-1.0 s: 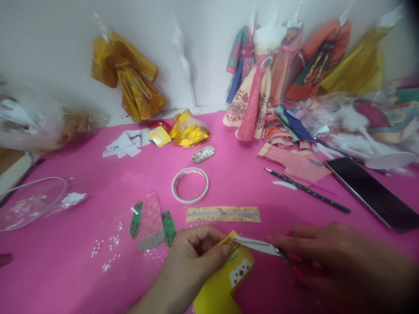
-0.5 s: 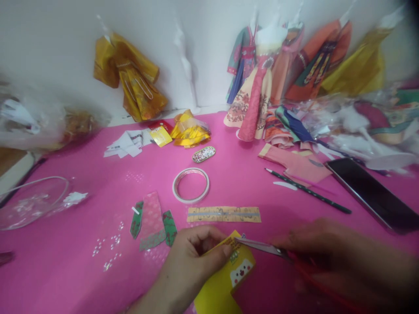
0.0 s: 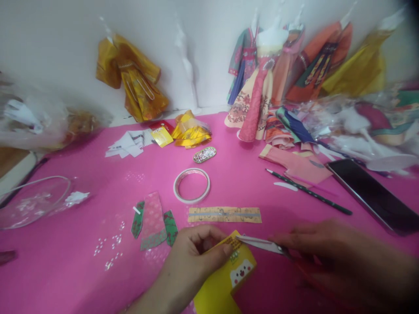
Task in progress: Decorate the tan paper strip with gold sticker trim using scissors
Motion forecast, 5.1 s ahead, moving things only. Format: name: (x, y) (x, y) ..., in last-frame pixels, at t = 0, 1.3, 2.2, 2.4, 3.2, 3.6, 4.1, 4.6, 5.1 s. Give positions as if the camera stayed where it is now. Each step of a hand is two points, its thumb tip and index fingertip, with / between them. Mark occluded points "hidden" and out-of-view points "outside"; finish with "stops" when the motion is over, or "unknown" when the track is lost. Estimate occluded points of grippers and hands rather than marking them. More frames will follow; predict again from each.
red-handled scissors: hidden (285, 250) (286, 250) (289, 244) (280, 230) (277, 231) stops
yellow gold-trim sticker pack: (225, 277) (225, 278) (225, 279) (223, 277) (235, 268) (243, 263) stops
left hand: (239, 244)/(230, 253) (239, 244)/(229, 252) (237, 242)/(229, 253) (236, 240)/(228, 251) (235, 246)/(240, 241) (245, 269)/(246, 245) stops

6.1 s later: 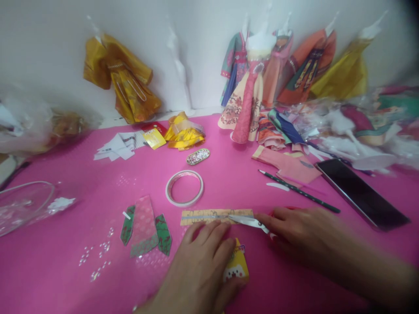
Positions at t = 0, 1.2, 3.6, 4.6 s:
red-handled scissors: (270, 232) (272, 235) (277, 253) (280, 256)
yellow gold-trim sticker pack: (235, 267) (227, 267) (214, 285) (215, 284)
left hand: (240, 275)/(238, 250) (232, 273)/(229, 234) (230, 247)/(219, 256) (229, 249)/(217, 262)
right hand: (279, 231)/(260, 227) (266, 247)/(254, 239) (298, 256)/(261, 245) (292, 254)/(266, 250)

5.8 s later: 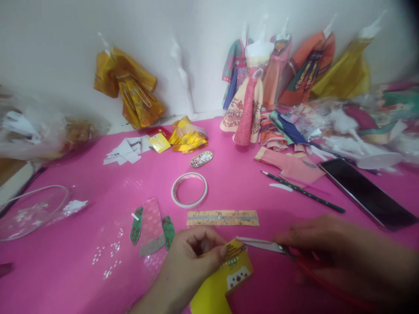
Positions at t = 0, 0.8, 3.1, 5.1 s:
red-handled scissors: (289, 251) (279, 230) (283, 226) (284, 233)
yellow gold-trim sticker pack: (221, 281) (236, 270) (245, 270) (248, 271)
left hand: (230, 245)/(222, 255) (230, 251)/(239, 244) (245, 269)/(246, 250) (243, 266)/(246, 251)
right hand: (302, 265)/(280, 269) (289, 233)/(277, 237) (291, 228)/(272, 225) (295, 235)/(274, 232)

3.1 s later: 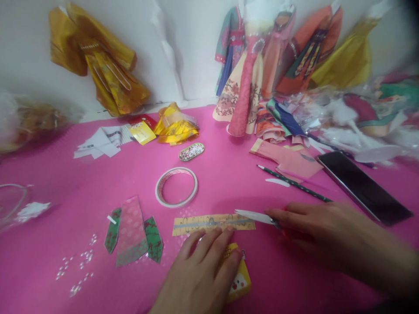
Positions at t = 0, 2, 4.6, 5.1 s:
red-handled scissors: (279, 225) (280, 233) (279, 232) (281, 237)
yellow gold-trim sticker pack: (238, 277) (241, 277) (240, 278) (226, 281)
left hand: (239, 275)/(239, 252) (237, 272)/(240, 254) (237, 275)/(240, 254) (227, 293)/(228, 258)
right hand: (288, 228)/(268, 225) (292, 235)/(270, 232) (292, 235)/(270, 234) unknown

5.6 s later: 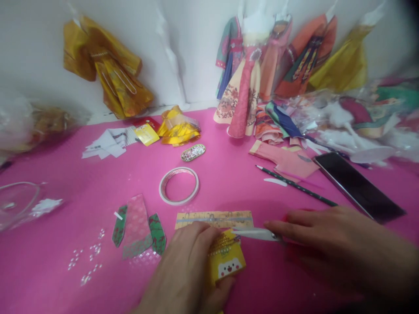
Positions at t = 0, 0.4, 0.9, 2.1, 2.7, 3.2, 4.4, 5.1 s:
red-handled scissors: (279, 237) (274, 243) (272, 244) (273, 246) (271, 251) (270, 253) (278, 233) (275, 235)
yellow gold-trim sticker pack: (223, 266) (222, 261) (222, 261) (214, 278) (214, 284) (213, 284) (227, 272) (234, 266)
right hand: (294, 238)/(266, 234) (293, 241)/(262, 237) (291, 245)/(261, 236) (293, 248)/(264, 239) (291, 250)/(259, 240) (296, 254)/(262, 242) (292, 233)/(271, 231) (292, 235)/(272, 237)

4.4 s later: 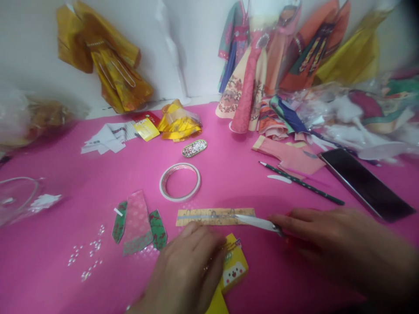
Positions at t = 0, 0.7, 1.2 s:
yellow gold-trim sticker pack: (229, 270) (236, 264) (238, 266)
left hand: (220, 253)/(229, 258) (242, 270)/(241, 248) (241, 277)/(241, 248)
right hand: (297, 232)/(275, 228) (297, 234)/(276, 235) (293, 237)/(266, 230)

